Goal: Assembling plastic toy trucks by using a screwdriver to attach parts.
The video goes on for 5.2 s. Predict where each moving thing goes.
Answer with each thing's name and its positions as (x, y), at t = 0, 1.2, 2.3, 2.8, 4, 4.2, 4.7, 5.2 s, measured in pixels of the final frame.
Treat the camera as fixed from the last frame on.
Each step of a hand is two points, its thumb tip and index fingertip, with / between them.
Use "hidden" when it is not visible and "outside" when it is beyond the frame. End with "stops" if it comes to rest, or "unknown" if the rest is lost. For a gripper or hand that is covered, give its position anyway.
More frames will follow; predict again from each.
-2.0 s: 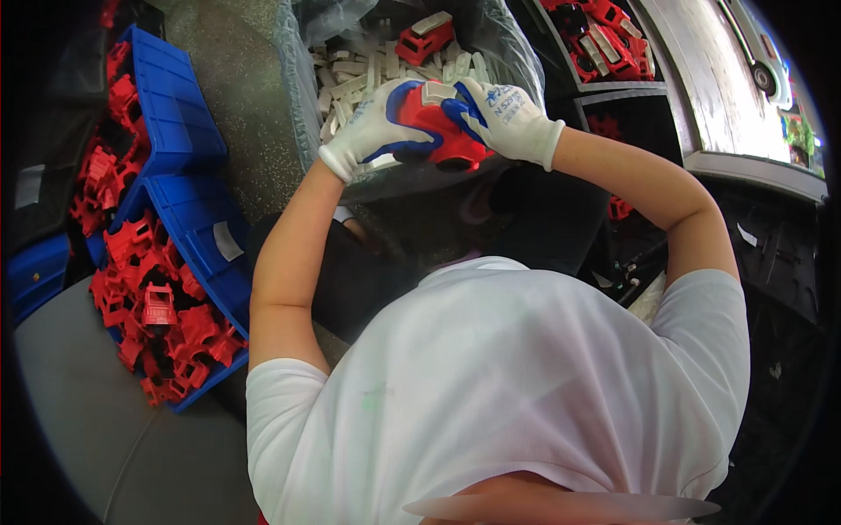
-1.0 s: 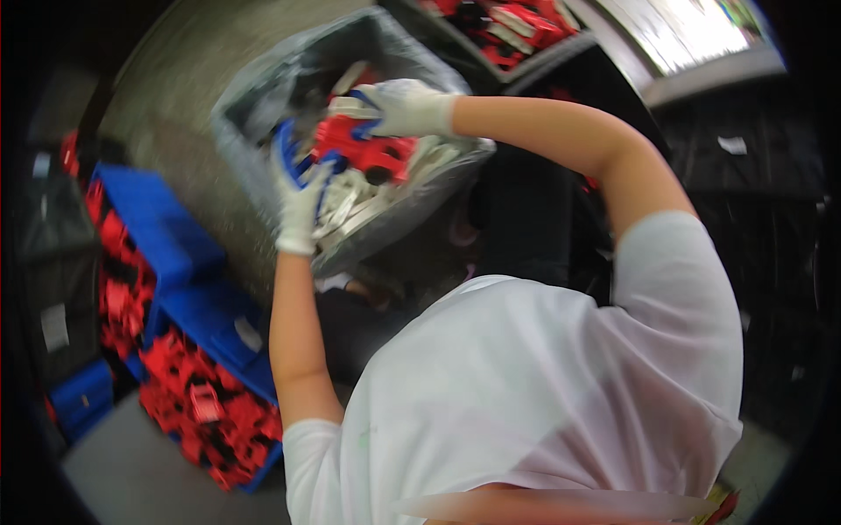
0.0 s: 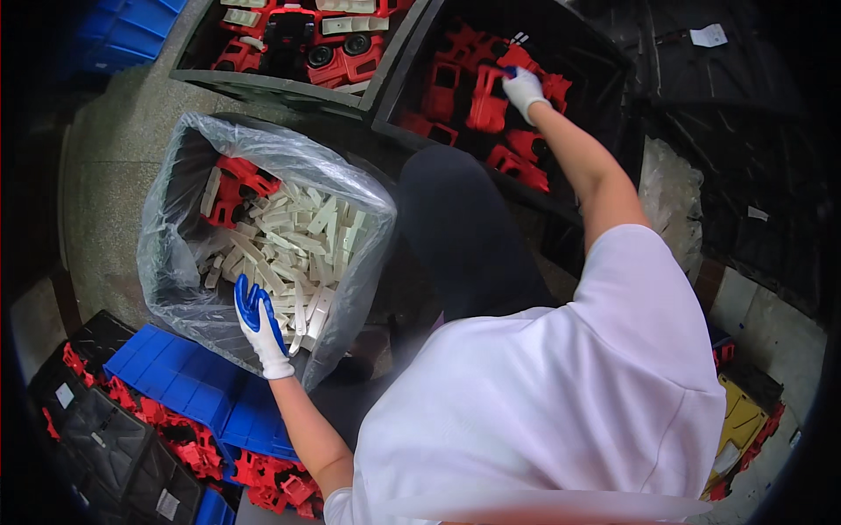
red toy truck: (488, 100) (205, 351) (313, 304) (321, 298) (282, 294) (247, 210) (243, 226) (243, 226)
white plastic ladder piece: hidden hidden (288, 261) (289, 258) (257, 273) (220, 183) hidden hidden
left hand: (260, 297)/(241, 279) (214, 367)/(197, 355) (311, 340)/(270, 306) (306, 335)/(279, 308) (274, 351)/(222, 334) (238, 333)/(204, 324) (272, 303)/(252, 285) (268, 300)/(250, 281)
right hand: (502, 75)/(510, 68) (306, 233)/(307, 216) (290, 320)/(288, 288) (301, 309)/(282, 279) (289, 349)/(231, 314) (231, 247)/(215, 193) (503, 94)/(504, 82) (508, 156)/(513, 136)

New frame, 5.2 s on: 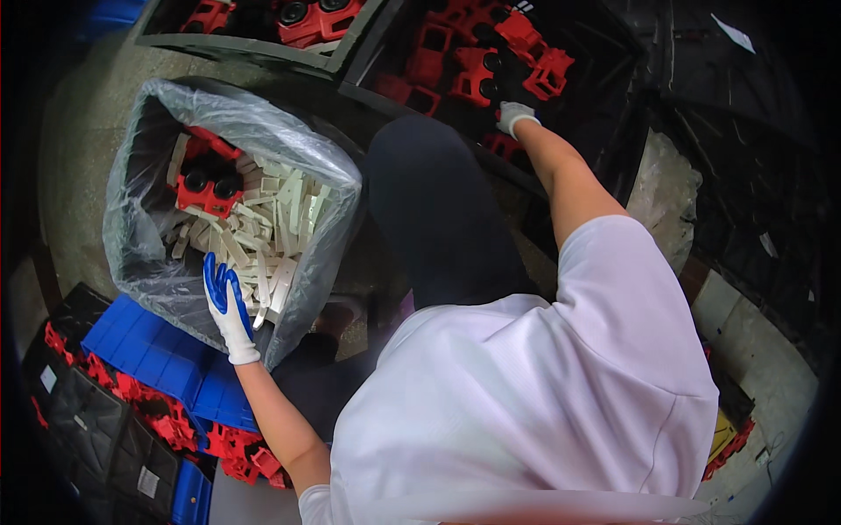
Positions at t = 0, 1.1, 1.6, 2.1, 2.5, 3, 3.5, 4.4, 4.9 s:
red toy truck: (501, 143) (274, 331) (266, 337) (266, 332) (261, 330) (262, 330) (270, 319) (249, 347) (234, 334)
white plastic ladder piece: hidden hidden hidden (237, 330) (235, 352) (233, 327) (243, 297) (244, 344) (217, 323)
left hand: (227, 277)/(211, 257) (250, 340)/(223, 302) (239, 345)/(221, 316) (261, 344)/(208, 312) (271, 347)/(222, 312) (274, 344)/(223, 313) (274, 348)/(236, 314) (273, 344)/(222, 335) (246, 343)/(192, 328)
right hand: (495, 126)/(503, 106) (207, 307)/(201, 294) (292, 211)/(277, 191) (262, 343)/(237, 317) (255, 366)/(208, 336) (235, 327)/(214, 311) (253, 294)/(225, 276) (267, 342)/(226, 332) (249, 331)/(192, 312)

